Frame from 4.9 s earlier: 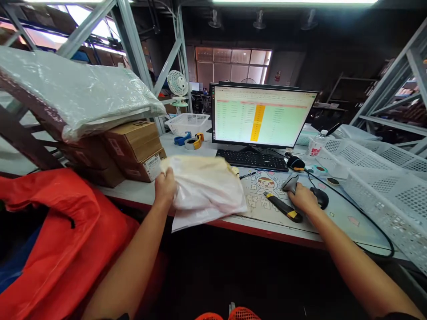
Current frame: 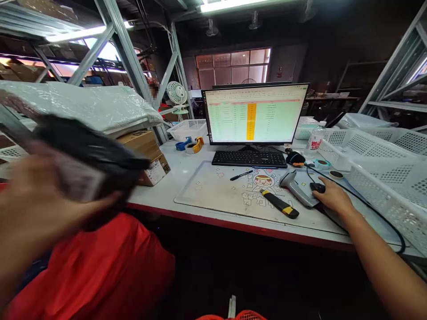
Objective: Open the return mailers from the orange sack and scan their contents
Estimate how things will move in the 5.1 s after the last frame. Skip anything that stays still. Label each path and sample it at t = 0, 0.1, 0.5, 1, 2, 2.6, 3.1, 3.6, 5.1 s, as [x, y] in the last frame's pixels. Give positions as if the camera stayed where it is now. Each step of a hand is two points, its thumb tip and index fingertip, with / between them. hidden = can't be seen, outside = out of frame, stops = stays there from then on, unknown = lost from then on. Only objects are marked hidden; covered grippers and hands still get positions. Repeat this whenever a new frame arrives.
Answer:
black mailer with white label: hidden [148, 174] [206, 191] [203, 192] [205, 190] [197, 189] [202, 186] [202, 185] [205, 194]
gray barcode scanner: [298, 189] [298, 189] [298, 189] [298, 189] hidden [285, 179] [287, 183] stops
black computer mouse: [319, 188] [321, 187] [327, 191] [329, 192] hidden [331, 195] stops
right hand: [313, 190]/[319, 178] [316, 189]/[321, 177] [324, 193]/[326, 184] [324, 195]/[328, 186] unknown

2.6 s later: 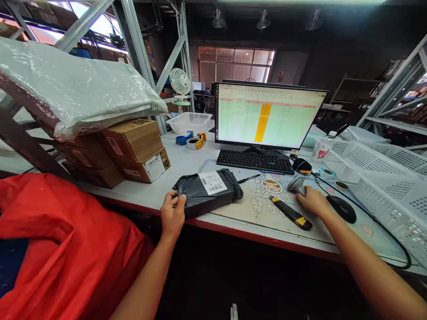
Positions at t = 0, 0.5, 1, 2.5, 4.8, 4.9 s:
black mailer with white label: [207, 191] [210, 188] [210, 186] [218, 198] hidden hidden
light blue product box: hidden hidden hidden hidden [240, 190] [248, 200]
black and yellow utility knife: [291, 212] [291, 212] [291, 212] [290, 204] [291, 211] [291, 211]
left hand: [184, 195]/[186, 204] [188, 186]/[187, 199] [193, 179]/[187, 194] [189, 198]/[195, 196] [235, 213]/[221, 187] [237, 219]/[243, 202]
right hand: [295, 193]/[302, 191] [273, 168]/[277, 164] unknown

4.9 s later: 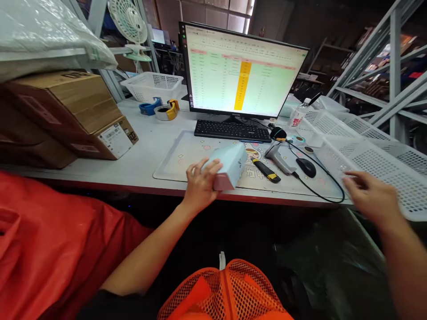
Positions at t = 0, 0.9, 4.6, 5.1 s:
light blue product box: [228, 166] [229, 181] hidden hidden
blue mailer with white label: outside outside [135, 142] [192, 155]
gray barcode scanner: [280, 158] [249, 140] [274, 155] [302, 148]
left hand: [217, 185]/[223, 168] [221, 201]/[229, 190] outside [168, 139]/[163, 149]
right hand: [341, 177]/[337, 173] [253, 149]/[260, 149] [270, 159]/[275, 157] [294, 164]/[299, 166]

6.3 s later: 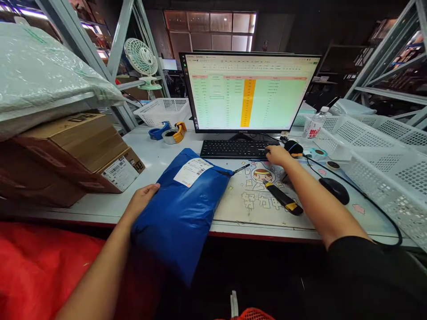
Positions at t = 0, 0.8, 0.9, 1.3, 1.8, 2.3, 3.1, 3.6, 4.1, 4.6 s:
blue mailer with white label: [181, 209] [180, 208] [173, 197] [178, 185] [208, 208] [201, 206] [208, 204] [208, 224] [213, 230] [209, 277]
white and cream lettered pouch: hidden hidden hidden hidden hidden hidden [211, 197] [211, 197] [218, 223] hidden
black and yellow utility knife: [284, 198] [284, 198] [284, 198] [284, 198] [280, 183] [251, 195] [300, 216] stops
left hand: [164, 183]/[160, 190] [171, 181]/[169, 182] [165, 174]/[163, 172] [164, 213]/[180, 203] [195, 214]/[193, 193] [182, 199]/[185, 202] [190, 180]/[189, 178] [178, 162]/[175, 157] [220, 189]/[214, 183] unknown
right hand: [269, 156]/[266, 151] [268, 162]/[267, 154] [267, 159]/[266, 151] [261, 162]/[260, 154] [276, 189]/[270, 177] [246, 202]/[238, 190] [187, 222]/[193, 215] [233, 310]/[237, 317] [263, 213]/[256, 201] [250, 239]/[243, 213]

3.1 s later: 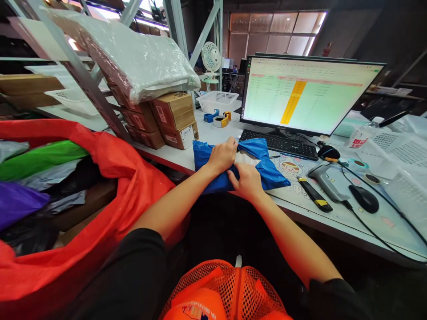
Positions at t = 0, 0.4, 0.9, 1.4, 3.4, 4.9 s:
blue mailer with white label: [244, 165] [240, 178] [242, 185] [235, 207] hidden hidden
white and cream lettered pouch: [247, 160] [247, 160] [246, 181] hidden hidden hidden
gray barcode scanner: [326, 182] [326, 182] [326, 182] [326, 182] [326, 182] [351, 173]
left hand: [236, 144]/[234, 145] [227, 135]/[224, 132] [253, 160]/[248, 157] unknown
right hand: [228, 171]/[231, 170] [249, 222]/[249, 230] [284, 178]/[280, 172] [270, 189]/[267, 179] [351, 210]/[349, 201] [338, 185]/[339, 175]

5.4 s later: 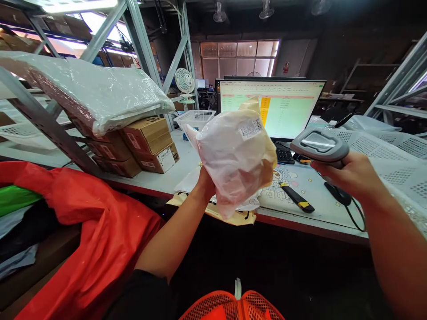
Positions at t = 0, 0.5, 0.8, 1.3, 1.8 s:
white and cream lettered pouch: hidden [178, 128] [212, 172] [212, 139] [224, 142]
gray barcode scanner: [322, 148] [308, 168] [299, 172] [309, 173] [333, 149]
right hand: [309, 163]/[313, 160] [305, 179]/[311, 181] [296, 183]/[300, 183] [304, 183]/[309, 183] [326, 167]/[324, 162]

